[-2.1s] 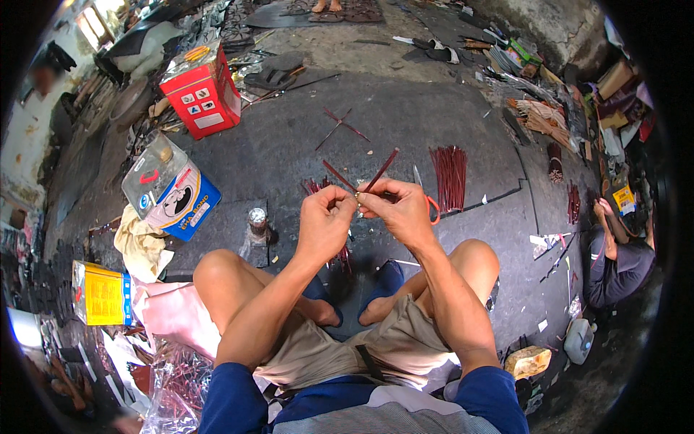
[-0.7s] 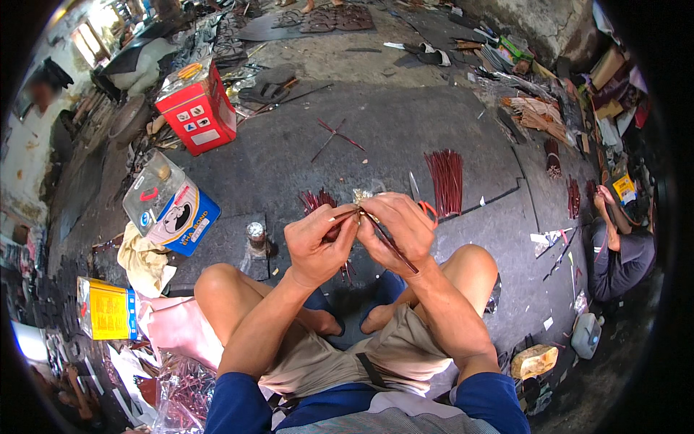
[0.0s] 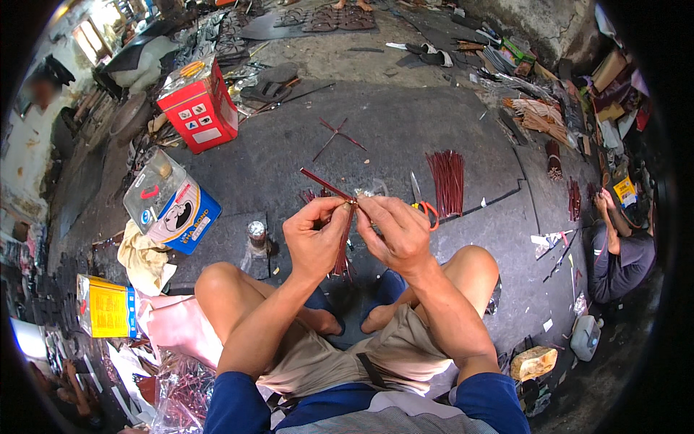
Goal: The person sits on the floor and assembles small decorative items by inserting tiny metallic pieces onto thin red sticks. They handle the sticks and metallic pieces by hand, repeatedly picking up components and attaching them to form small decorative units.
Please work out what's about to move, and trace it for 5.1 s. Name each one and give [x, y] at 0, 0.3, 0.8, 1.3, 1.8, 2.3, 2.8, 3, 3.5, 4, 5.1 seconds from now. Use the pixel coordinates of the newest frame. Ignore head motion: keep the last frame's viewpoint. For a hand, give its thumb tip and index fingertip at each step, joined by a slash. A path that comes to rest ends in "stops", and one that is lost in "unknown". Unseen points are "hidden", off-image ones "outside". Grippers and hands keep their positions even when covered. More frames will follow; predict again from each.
crossed red sticks with small gold connector: [355, 203] [355, 200] [359, 205] [361, 206] [354, 207] [354, 209] [347, 208] [354, 206] [361, 216] [364, 208] [362, 210]
left hand: [343, 209]/[345, 203] [345, 208]/[346, 203] [348, 209]/[350, 205] [353, 209]/[355, 209] [350, 209]/[345, 213] [346, 205]/[348, 205] [339, 197]/[342, 201] [342, 204]/[343, 204] [351, 219]/[352, 211] [360, 214]/[361, 210] [355, 210]/[356, 208]
right hand: [366, 211]/[368, 200] [366, 211]/[366, 200] [368, 210]/[366, 208] [369, 208]/[364, 216] [364, 204]/[357, 202] [363, 203]/[354, 209] [360, 210]/[348, 218] [367, 213]/[352, 216] [368, 222]/[363, 220] [375, 216]/[378, 208] [367, 214]/[370, 211]

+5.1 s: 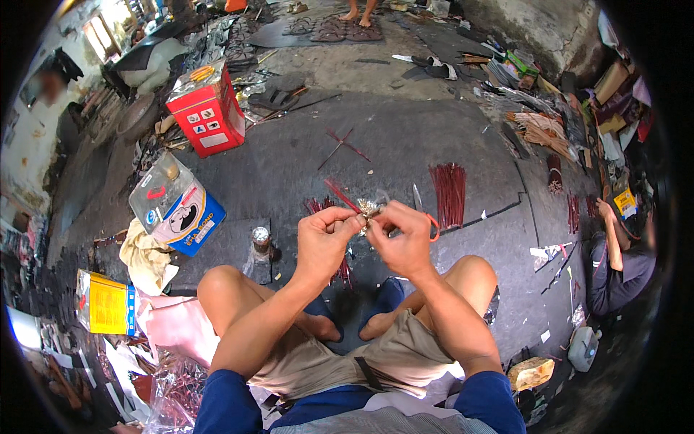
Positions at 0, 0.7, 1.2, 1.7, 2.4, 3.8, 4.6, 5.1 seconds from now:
crossed red sticks with small gold connector: [365, 218] [353, 229] [358, 256] [345, 265] [353, 264] [367, 296] [353, 262] [348, 270]
left hand: [359, 218]/[360, 216] [348, 231]/[348, 231] [350, 252]/[352, 256] [335, 258]/[338, 265] [350, 271]/[350, 270] [355, 307]/[360, 297] [350, 268]/[354, 273] [337, 277]/[343, 280]
right hand: [371, 222]/[374, 219] [360, 238]/[360, 229] [365, 258]/[365, 253] [353, 262]/[350, 264] [363, 261]/[358, 255] [377, 299]/[377, 290] [357, 256]/[356, 265] [356, 268]/[353, 275]

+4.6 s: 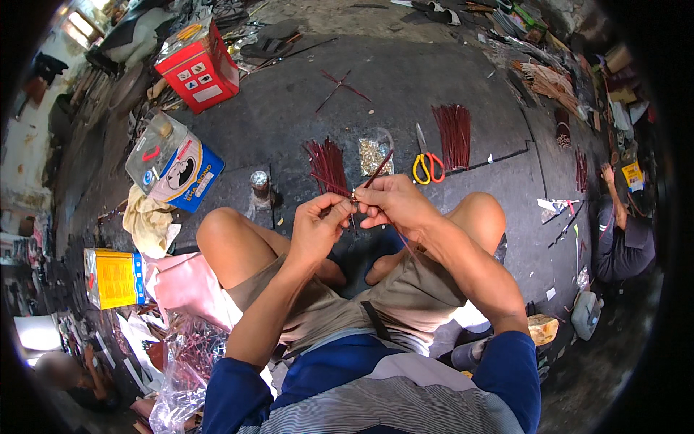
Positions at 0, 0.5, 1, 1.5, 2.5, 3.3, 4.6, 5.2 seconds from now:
crossed red sticks with small gold connector: [354, 197] [350, 208] [342, 206] [334, 208] [339, 197] [339, 203] [332, 196] [329, 196]
left hand: [351, 204]/[356, 210] [338, 214]/[345, 219] [338, 211]/[343, 211] [325, 197]/[334, 208] [317, 180]/[328, 194] [333, 205]/[340, 203] [322, 181]/[331, 188] [307, 175]/[317, 181]
right hand: [357, 191]/[357, 202] [357, 205]/[355, 213] [349, 206]/[348, 212] [337, 207]/[337, 211] [347, 185]/[339, 197] [342, 194]/[340, 192] [336, 201]/[332, 205] [335, 202]/[331, 202]

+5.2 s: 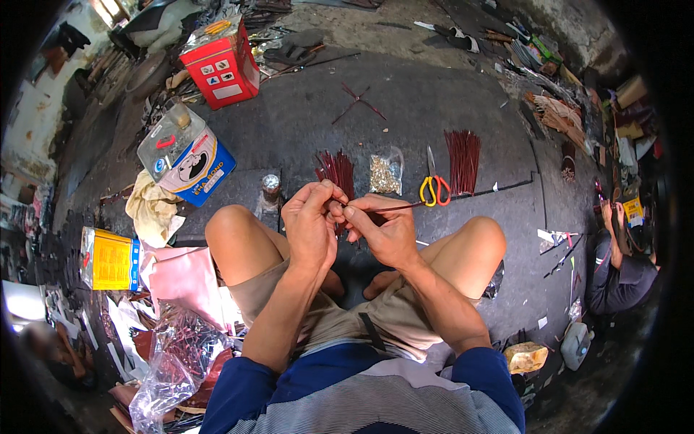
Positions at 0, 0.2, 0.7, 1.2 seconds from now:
crossed red sticks with small gold connector: [344, 206] [343, 207] [358, 207] [359, 209]
left hand: [325, 183]/[334, 190] [321, 182]/[331, 189] [349, 195]/[350, 195] [358, 212]/[357, 215]
right hand: [349, 212]/[345, 212] [349, 215]/[346, 216] [361, 202]/[350, 204] [365, 201]/[365, 209]

